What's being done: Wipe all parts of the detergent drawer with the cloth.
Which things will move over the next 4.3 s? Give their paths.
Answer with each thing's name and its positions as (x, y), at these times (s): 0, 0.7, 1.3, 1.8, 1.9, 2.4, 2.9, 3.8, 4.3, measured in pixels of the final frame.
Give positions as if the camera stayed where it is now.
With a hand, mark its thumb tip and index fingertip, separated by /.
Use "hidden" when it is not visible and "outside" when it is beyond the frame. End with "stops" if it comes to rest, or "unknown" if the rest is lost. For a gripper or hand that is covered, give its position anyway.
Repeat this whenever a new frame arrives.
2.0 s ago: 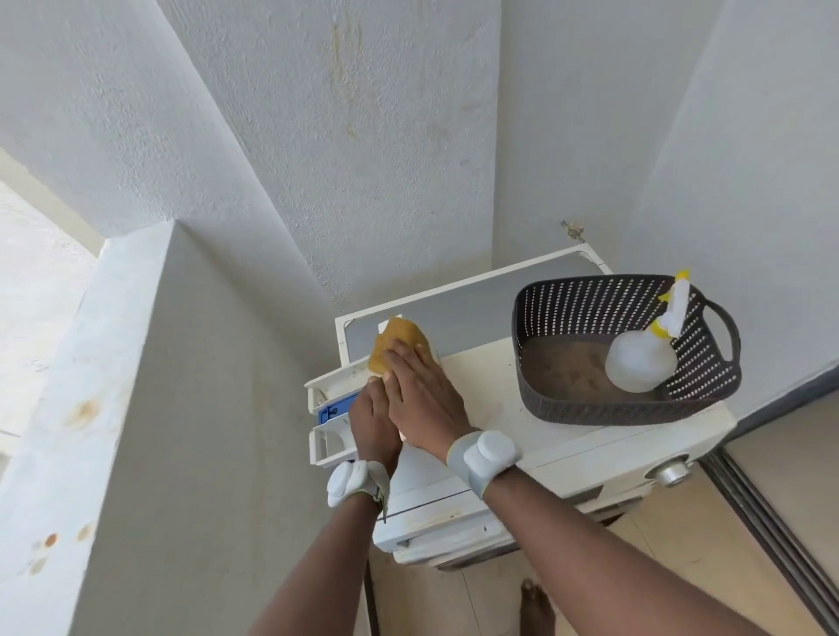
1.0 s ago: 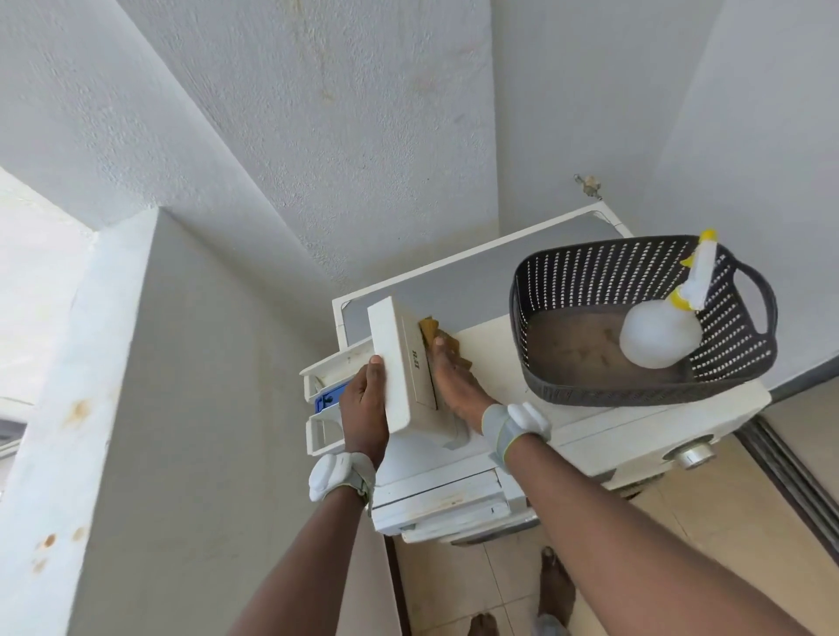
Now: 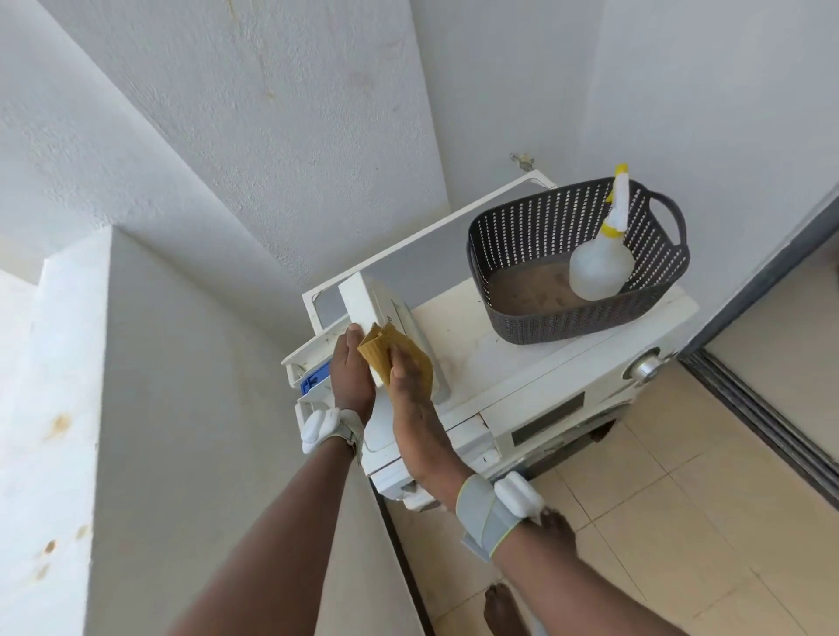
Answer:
white detergent drawer: (367, 344) (368, 351) (357, 348) (342, 349) (341, 347) (347, 351) (369, 349) (364, 310) (381, 318)
yellow cloth: (393, 351) (409, 301) (407, 346) (368, 287) (379, 314) (386, 318) (457, 361) (368, 246) (400, 269)
left hand: (355, 334)/(367, 339) (351, 334)/(367, 351) (347, 334)/(367, 342) (341, 332)/(365, 342) (340, 332)/(364, 341) (344, 334)/(366, 339) (385, 316)/(374, 331) (335, 293)/(342, 306) (356, 290)/(366, 306)
right hand: (396, 370)/(397, 346) (393, 287)/(397, 293) (388, 380)/(399, 345) (363, 301)/(366, 285) (375, 340)/(373, 312) (396, 342)/(397, 350) (475, 360)/(464, 368) (409, 246)/(389, 255) (443, 292)/(395, 302)

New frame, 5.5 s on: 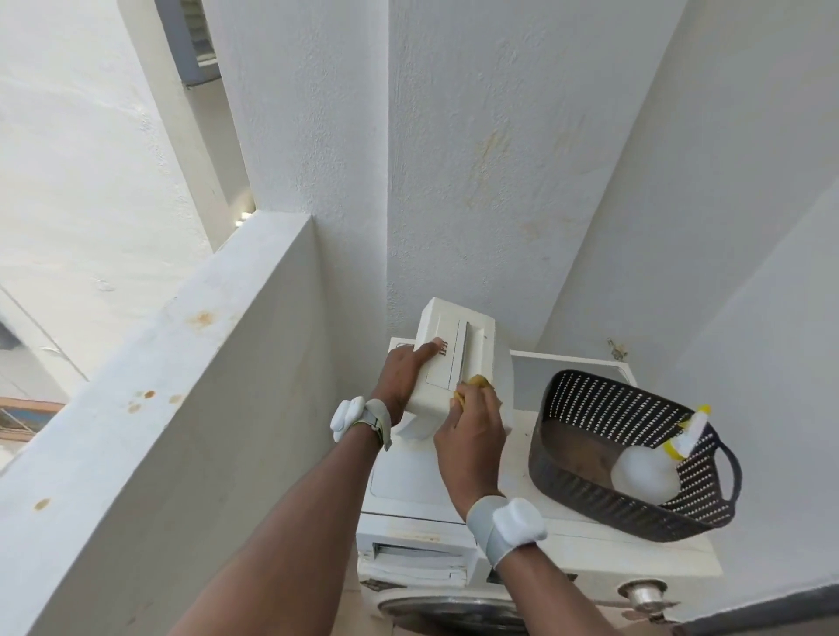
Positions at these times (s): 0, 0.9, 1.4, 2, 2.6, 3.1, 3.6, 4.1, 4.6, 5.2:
white detergent drawer: (452, 365) (428, 354) (438, 351) (421, 357) (427, 386) (440, 370) (441, 371) stops
yellow cloth: (475, 384) (423, 383) (423, 383) (432, 376) (402, 319) (434, 384) (422, 369) (425, 359) (458, 397) (444, 350)
left hand: (441, 343)/(437, 364) (391, 341)/(413, 363) (404, 331)/(422, 357) (365, 343)/(412, 356) (391, 363)/(421, 370) (385, 364)/(420, 376) (393, 331)/(412, 361) (396, 341)/(405, 371) (403, 338)/(411, 370) (392, 338)/(401, 368)
right hand: (460, 404)/(456, 393) (418, 411)/(407, 396) (430, 402)/(423, 389) (445, 390)/(426, 369) (390, 338)/(393, 312) (428, 421)/(421, 374) (420, 391)/(425, 353) (422, 369)/(430, 322) (469, 395)/(458, 366) (441, 338)/(438, 341)

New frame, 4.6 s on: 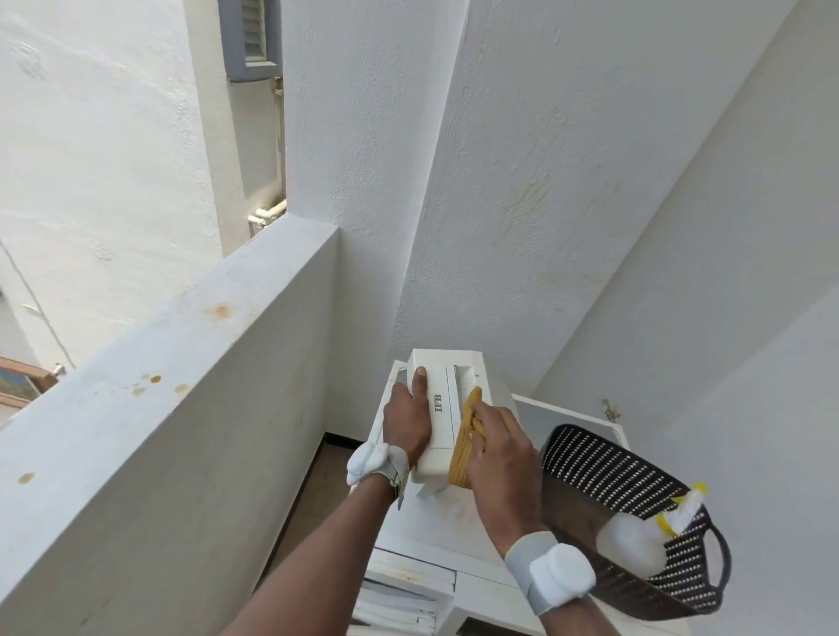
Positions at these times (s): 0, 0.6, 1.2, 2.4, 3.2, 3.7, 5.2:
white detergent drawer: (446, 409) (441, 407) (451, 405) (452, 406) (438, 459) (401, 399) (440, 464)
yellow cloth: (465, 435) (456, 384) (481, 417) (508, 423) (512, 407) (537, 428) (413, 412)
left hand: (417, 365)/(417, 398) (406, 363)/(407, 394) (417, 362)/(416, 391) (425, 360)/(425, 400) (421, 370)/(436, 384) (488, 423)/(452, 408) (402, 411)/(402, 389)
right hand: (477, 435)/(471, 404) (455, 372)/(450, 374) (487, 416)/(479, 413) (518, 424)/(517, 423) (516, 420)/(511, 409) (547, 409)/(545, 396) (431, 428)/(418, 402)

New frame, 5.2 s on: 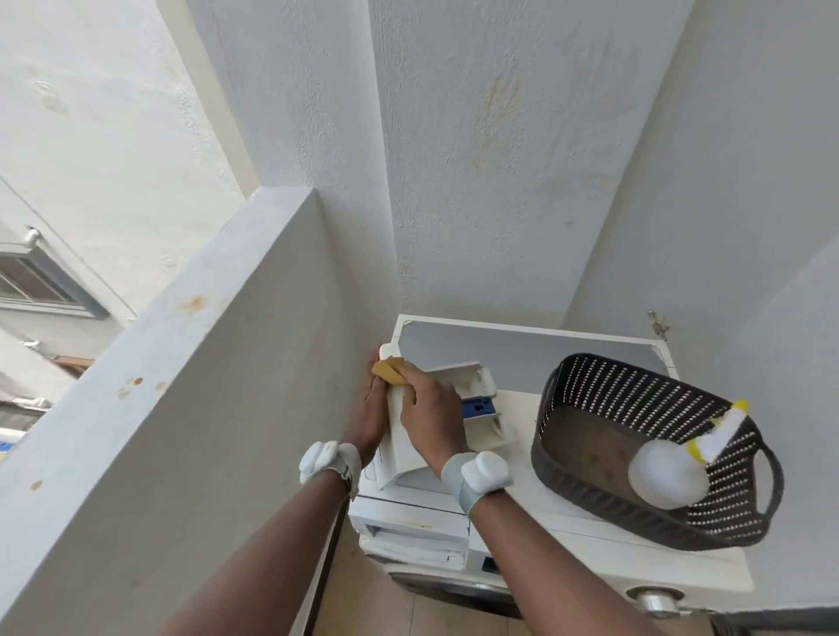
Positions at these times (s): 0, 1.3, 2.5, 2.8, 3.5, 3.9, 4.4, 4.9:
white detergent drawer: (435, 417) (412, 421) (409, 422) (406, 420) (403, 421) (408, 423) (410, 426) (415, 428)
yellow cloth: (389, 371) (442, 407) (440, 413) (427, 411) (444, 445) (415, 450) (438, 455) (425, 454)
left hand: (385, 370)/(386, 347) (383, 381)/(359, 373) stops
right hand: (410, 384)/(395, 360) (421, 436)/(401, 423) (450, 442)/(436, 422) (432, 450)/(412, 438) (466, 472)/(448, 460) (393, 484)/(383, 462) (452, 497)/(432, 474) (390, 496)/(384, 466)

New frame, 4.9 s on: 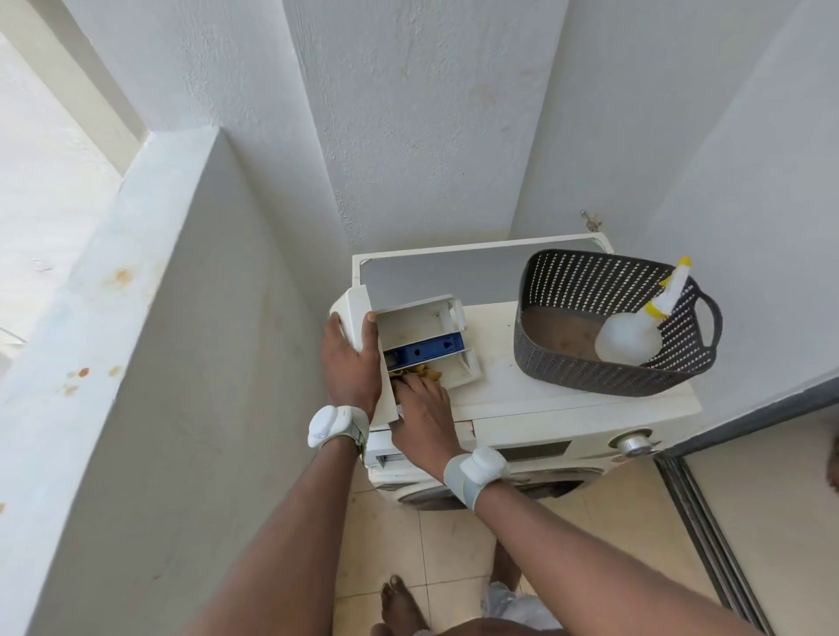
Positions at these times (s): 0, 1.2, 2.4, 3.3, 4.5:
yellow cloth: (421, 375) (446, 371) (423, 382) (416, 377) (443, 374)
right hand: (397, 421)/(384, 396) (463, 432)/(447, 383) (439, 413)/(422, 408) (414, 435)/(385, 398) (461, 383)/(455, 376)

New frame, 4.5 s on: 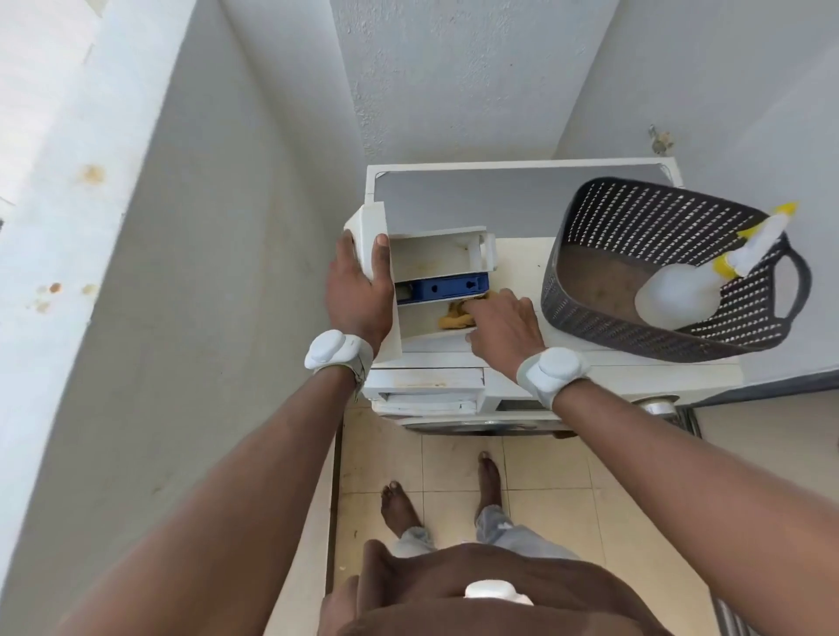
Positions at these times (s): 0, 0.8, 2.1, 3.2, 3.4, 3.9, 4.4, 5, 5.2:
yellow cloth: (458, 316) (464, 306) (461, 256) (439, 259) (443, 256) (455, 249) (432, 259) (445, 257) (429, 242)
right hand: (476, 329)/(470, 320) (489, 314)/(479, 299) (431, 268)/(445, 280) (401, 282)/(390, 279) (416, 273)/(396, 251) (440, 258)/(454, 277) (396, 289)/(392, 296) (471, 257)/(466, 277) (450, 246)/(431, 246)

